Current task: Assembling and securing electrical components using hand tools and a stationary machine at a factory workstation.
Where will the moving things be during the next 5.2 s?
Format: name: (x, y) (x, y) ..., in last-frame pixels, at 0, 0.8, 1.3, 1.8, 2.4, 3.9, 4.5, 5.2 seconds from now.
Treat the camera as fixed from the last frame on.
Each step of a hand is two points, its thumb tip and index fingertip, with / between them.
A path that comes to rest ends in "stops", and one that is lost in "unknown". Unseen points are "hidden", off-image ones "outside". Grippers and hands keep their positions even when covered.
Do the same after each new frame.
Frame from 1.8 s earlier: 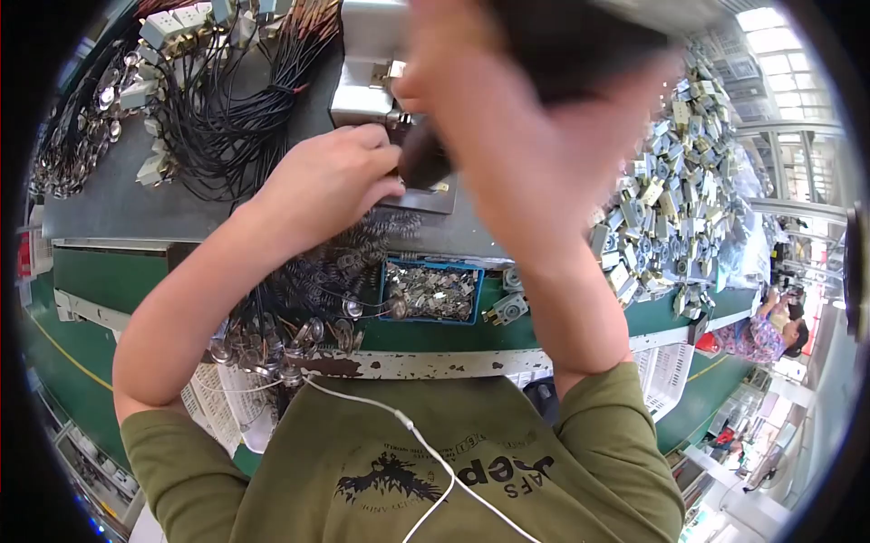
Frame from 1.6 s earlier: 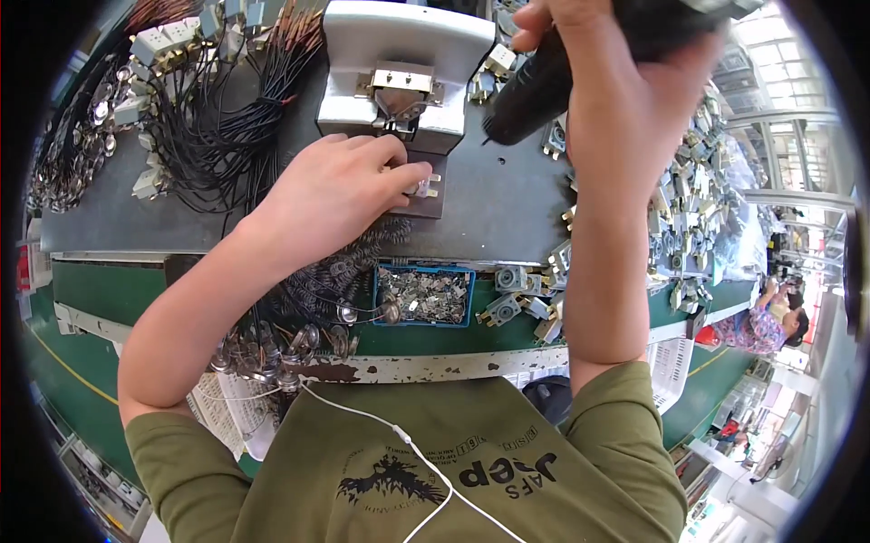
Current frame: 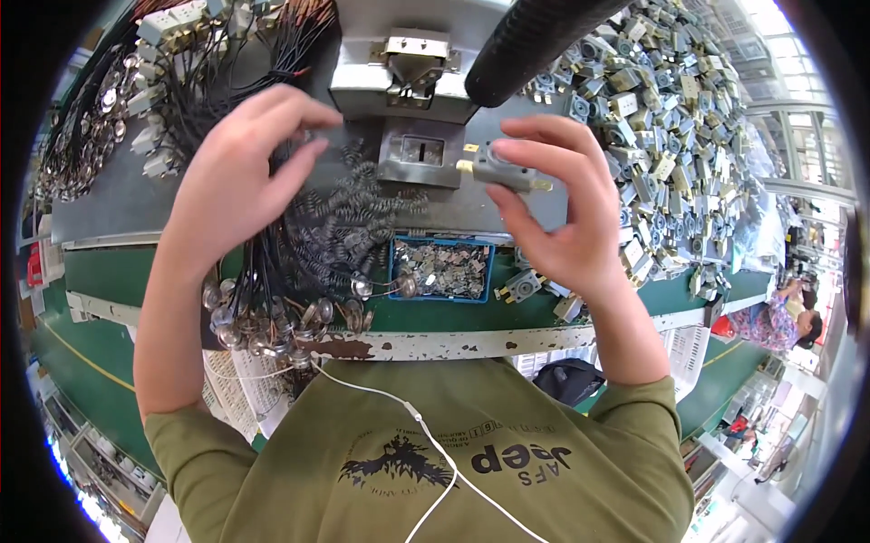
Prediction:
grey thermostat housing with brass tabs: (504, 167) (420, 148) (429, 152) stops
metal sensor disc with black lead: hidden hidden hidden hidden (496, 244) (450, 205) (439, 236) hidden
left hand: (315, 142)/(324, 122) (298, 195)/(314, 185) (319, 318)/(314, 314) (361, 171)/(401, 138) (416, 156)/(419, 143) (385, 215)/(383, 202) (409, 243)/(391, 219) (388, 266)/(430, 243)
right hand: (504, 186)/(498, 142) (437, 163)/(426, 141) (384, 284)/(394, 275) (460, 239)/(453, 225) (469, 257)/(450, 244) (449, 217)/(430, 204) (449, 245)/(432, 214) (499, 155)/(491, 130)

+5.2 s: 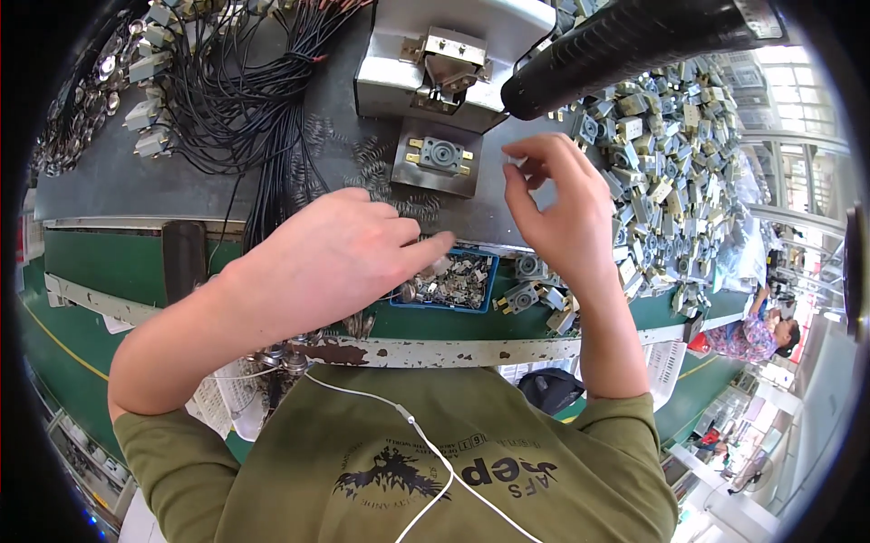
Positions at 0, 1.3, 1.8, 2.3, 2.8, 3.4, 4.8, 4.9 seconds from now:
black electric screwdriver: (632, 38) (632, 38) (682, 74) (652, 20) outside outside (620, 66) (612, 64)
left hand: (391, 272)/(436, 250) (423, 167)/(435, 142) (418, 163)/(441, 139) (417, 163)/(445, 146) (412, 159)/(446, 145) (419, 168)/(444, 147) stops
right hand: (513, 166)/(509, 141) (761, 125)/(788, 95) outside outside unknown

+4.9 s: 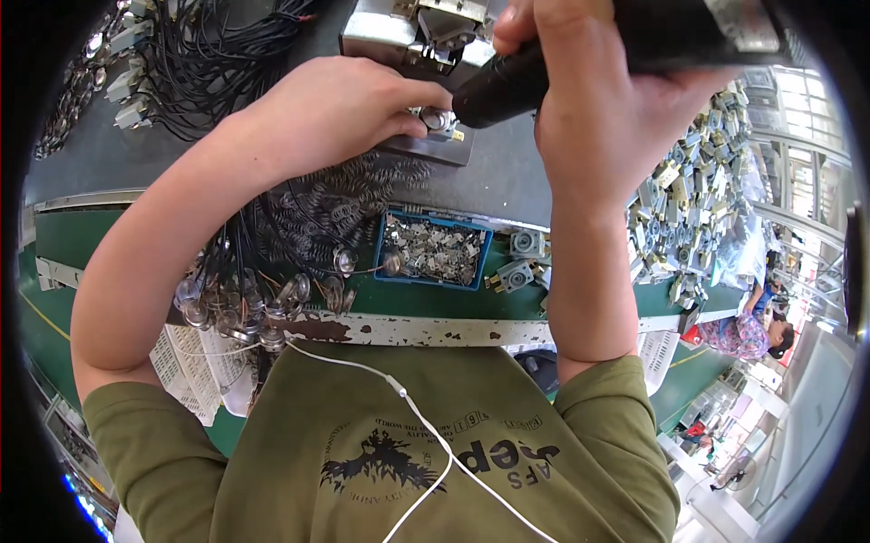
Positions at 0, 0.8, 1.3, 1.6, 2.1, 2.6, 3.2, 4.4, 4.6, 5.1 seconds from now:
black electric screwdriver: (625, 34) (695, 104) (689, 4) outside outside (656, 35) (627, 33) outside outside (672, 34)
left hand: (414, 133)/(435, 108) (428, 261)/(428, 254) (438, 267)/(438, 261) (438, 269)/(439, 261) (427, 273)/(430, 264) (391, 106)/(401, 95) (398, 127)/(395, 115) (404, 130)/(388, 102) (409, 127)/(395, 101) (408, 155)/(432, 124)
right hand: outside (710, 10)/outside unknown

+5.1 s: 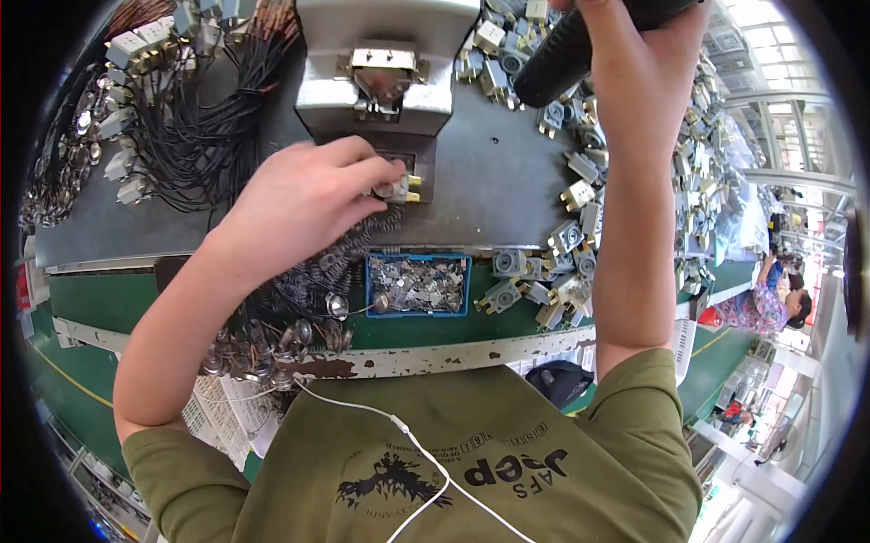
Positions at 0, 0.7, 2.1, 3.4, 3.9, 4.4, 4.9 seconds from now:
black electric screwdriver: (605, 24) (527, 34) stops
grey thermostat housing with brass tabs: hidden (555, 118) (393, 163) stops
metal sensor disc with black lead: hidden hidden hidden hidden (474, 257) (469, 225) (426, 206)
left hand: (377, 202)/(393, 170) (167, 51)/(169, 19) (280, 327)/(278, 319) (383, 170)/(383, 159) (381, 237)/(388, 204) (388, 234)/(392, 216) (344, 210)/(346, 193)
right hand: outside (564, 134)/(549, 106) (375, 241)/(379, 235) (423, 250)/(404, 231) (431, 265)/(421, 216) (452, 247)/(444, 191) (434, 201)/(399, 186)

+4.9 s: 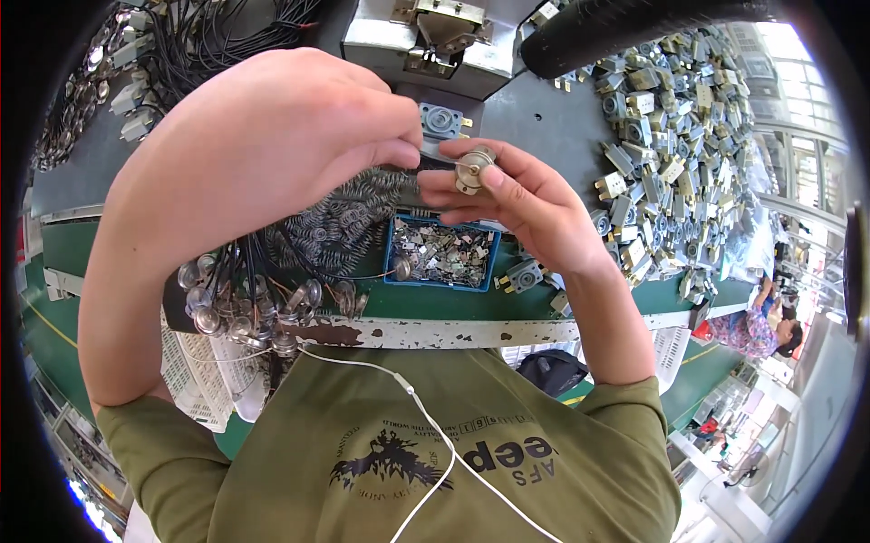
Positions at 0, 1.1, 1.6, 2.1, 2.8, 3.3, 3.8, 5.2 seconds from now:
black electric screwdriver: (632, 16) (632, 16) (632, 16) (632, 16) (673, 21) (725, 28) outside (672, 39)
metal sensor disc with black lead: (474, 171) (493, 177) (443, 198) (468, 201) (456, 119) (441, 117) stops
left hand: (389, 160)/(393, 143) (387, 189)/(392, 176) (401, 202)/(390, 169) (445, 222)/(441, 190) (436, 134)/(450, 103) (419, 136)/(426, 110) stops
right hand: (481, 168)/(441, 147) (476, 205)/(467, 178) (451, 212)/(426, 174) (483, 211)/(473, 145) unknown

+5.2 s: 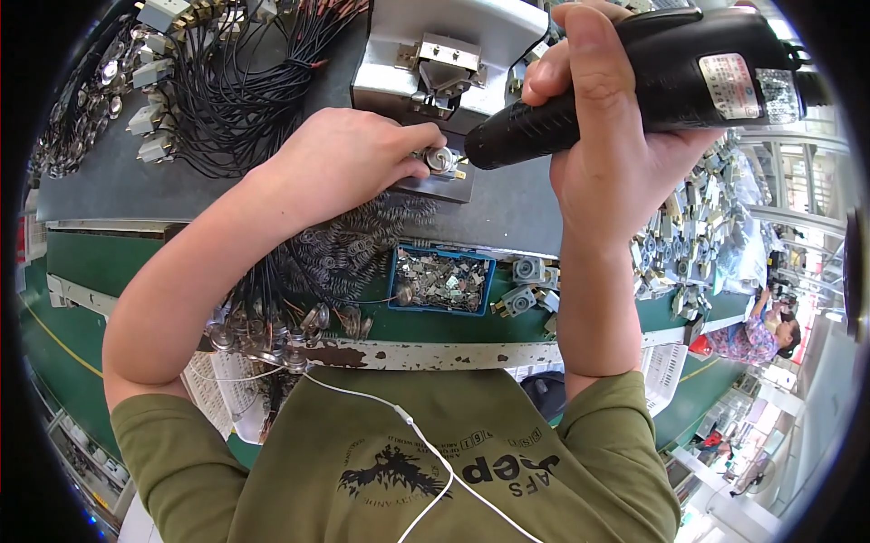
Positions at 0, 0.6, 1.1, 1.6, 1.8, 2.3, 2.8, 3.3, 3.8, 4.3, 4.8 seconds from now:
black electric screwdriver: (646, 79) (620, 79) (651, 117) (654, 58) (667, 45) (625, 0) (660, 67) (643, 33) (614, 4) (576, 50) (481, 28)
left hand: (420, 172)/(426, 144) (417, 173)/(424, 145) (432, 207)/(453, 187) (450, 298)/(447, 293) (447, 295)/(458, 285) (437, 293)/(446, 284) (421, 174)/(416, 164) (413, 173)/(407, 163) (406, 172)/(409, 165) (400, 169)/(399, 164) (399, 173)/(400, 166)
right hand: (562, 24)/(572, 28) (493, 40)/(520, 27) (613, 79)/(660, 61) (673, 5)/(697, 8) outside outside outside outside unknown

